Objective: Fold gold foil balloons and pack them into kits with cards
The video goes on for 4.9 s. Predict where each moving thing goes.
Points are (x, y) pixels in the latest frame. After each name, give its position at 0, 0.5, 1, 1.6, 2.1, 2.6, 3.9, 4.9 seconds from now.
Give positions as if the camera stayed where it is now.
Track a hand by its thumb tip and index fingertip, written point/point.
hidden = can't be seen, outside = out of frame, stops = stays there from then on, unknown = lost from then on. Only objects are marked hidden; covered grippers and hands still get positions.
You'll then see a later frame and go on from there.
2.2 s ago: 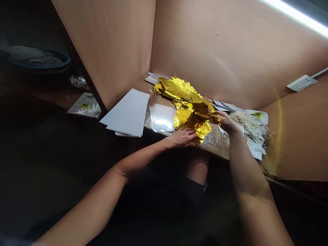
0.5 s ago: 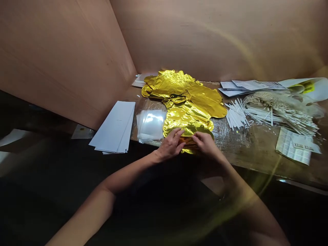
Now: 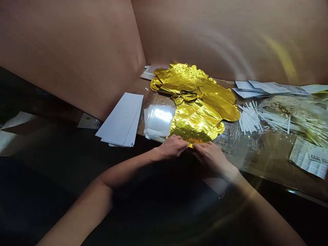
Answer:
gold foil balloon: (191, 141) (191, 147) (185, 153) (174, 152) (176, 151) (162, 148) hidden hidden
white printed folding card: (122, 119) (122, 119) (122, 119) (122, 119) (125, 121) (125, 121) (188, 144) (182, 144)
left hand: (187, 147)/(189, 146) (191, 143)/(191, 142) (185, 146)/(183, 141) (166, 148)/(171, 152) (119, 123)/(110, 120) (124, 126)/(116, 120) (189, 131)/(187, 129) (179, 129)/(176, 128)
right hand: (195, 149)/(196, 149) (195, 148)/(195, 145) (196, 138)/(193, 139) (182, 147)/(178, 146) (180, 146)/(181, 147) (167, 145)/(168, 147) (231, 125)/(229, 126) (190, 140)/(186, 140)

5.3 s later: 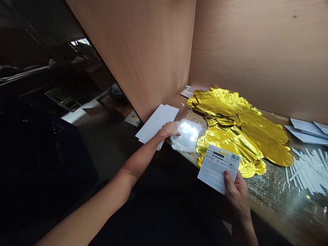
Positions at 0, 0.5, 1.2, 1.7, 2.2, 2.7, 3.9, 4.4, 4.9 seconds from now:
white printed folding card: (219, 169) (203, 175) (217, 178) (225, 185) (225, 187) (226, 189) (295, 223) (284, 209) (289, 204)
clear plastic bag: (187, 135) (184, 128) (215, 168) (224, 181) (224, 184) (225, 187) (291, 221) (281, 207) (286, 203)
left hand: (180, 136)/(177, 130) (181, 122)/(180, 128) (217, 165)/(214, 157) (228, 169)/(218, 160) (227, 169)/(218, 159) (229, 168)/(225, 161) (277, 227)/(270, 208) (259, 216)/(270, 213) (269, 212)/(264, 204)
right hand: (225, 171)/(222, 166) (210, 170)/(204, 163) (223, 175)/(222, 169) (231, 184)/(236, 173) (232, 185)/(238, 175) (232, 189)/(239, 177) (274, 234)/(260, 231) (268, 225)/(256, 227) (284, 232)/(276, 234)

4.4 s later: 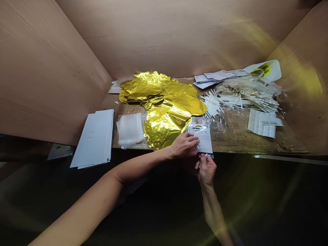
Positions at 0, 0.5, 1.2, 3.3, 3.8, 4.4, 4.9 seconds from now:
gold foil balloon: hidden hidden (184, 100) (187, 104) (182, 110) (182, 132) (177, 130)
white printed folding card: (201, 139) (204, 134) (203, 131) hidden hidden hidden hidden
clear plastic bag: (201, 139) (204, 134) (203, 131) hidden hidden hidden hidden
left hand: (197, 153)/(201, 146) (201, 146)/(199, 143) (197, 140)/(200, 141) (176, 129)/(177, 122) (171, 124)/(178, 118) (174, 142)/(177, 132) (173, 137)/(174, 131)
right hand: (202, 154)/(201, 160) (209, 151)/(208, 155) (199, 147)/(197, 149) (200, 90)/(196, 99) (179, 124)/(177, 124) (185, 127)/(186, 132) (184, 138)/(183, 140)

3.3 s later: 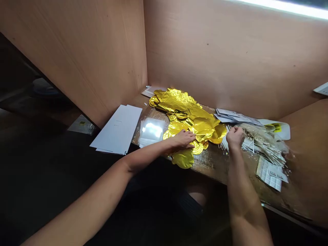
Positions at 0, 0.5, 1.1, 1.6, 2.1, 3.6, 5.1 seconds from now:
gold foil balloon: (209, 130) (203, 133) (196, 152) (195, 149) (190, 169) (173, 159) hidden
white printed folding card: (117, 128) (117, 128) (117, 128) (117, 128) (117, 128) (122, 127) (177, 170)
left hand: (194, 148)/(196, 142) (191, 142)/(198, 138) (189, 158)/(195, 151) (194, 153)/(195, 149) (193, 158)/(192, 157) (109, 132)/(101, 126) (176, 146)/(178, 152)
right hand: (229, 123)/(220, 129) (199, 145)/(196, 144) (201, 149)/(200, 154) (201, 159)/(198, 160) (195, 159)/(193, 155) (174, 158)/(174, 158) (181, 160)/(180, 156)

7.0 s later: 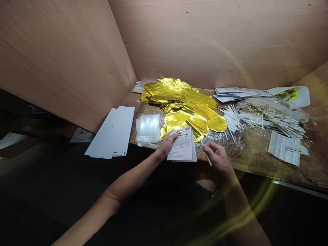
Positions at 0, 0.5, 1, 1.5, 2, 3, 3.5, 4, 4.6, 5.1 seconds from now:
white printed folding card: (181, 145) (179, 152) (179, 149) (171, 162) (174, 158) (179, 162) (177, 161) (178, 162) (194, 149) (212, 156)
clear plastic bag: (148, 128) (148, 128) (148, 130) (145, 126) (164, 144) (179, 159) (177, 160) (178, 162) (194, 149) (212, 156)
left hand: (181, 133)/(180, 134) (174, 139)/(173, 139) (147, 132)/(137, 127) (144, 121)/(143, 127) (163, 132)/(167, 135) (175, 148)/(171, 140) (173, 145)/(169, 142) (179, 148)/(181, 142) (198, 151)/(198, 148) (211, 166)/(216, 154)
right hand: (203, 144)/(206, 153) (183, 150)/(182, 149) (184, 147)/(182, 147) (176, 154)/(172, 152) (180, 150)/(176, 151) (186, 152)/(187, 144) (186, 150)/(187, 142) (187, 149)/(186, 145) (200, 161)/(201, 167) (216, 169)/(215, 176)

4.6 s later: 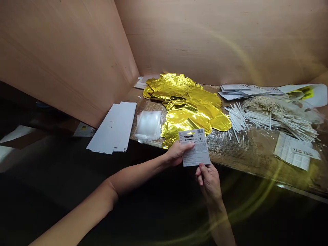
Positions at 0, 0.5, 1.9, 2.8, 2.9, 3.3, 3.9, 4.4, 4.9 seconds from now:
white printed folding card: (194, 147) (213, 155) (223, 158) (222, 148) (222, 144) (224, 142) (220, 145) (221, 150) (268, 84)
clear plastic bag: (194, 147) (213, 155) (223, 158) (222, 148) (222, 144) (224, 142) (220, 145) (221, 150) (268, 84)
left hand: (199, 150)/(199, 146) (211, 166)/(218, 154) (214, 170)/(217, 168) (217, 160)/(220, 158) (217, 157)/(219, 156) (217, 149)/(216, 152) (213, 153)/(212, 156) (211, 157)/(220, 159) (185, 153)/(191, 155)
right hand: (201, 160)/(201, 165) (216, 168)/(215, 175) unknown

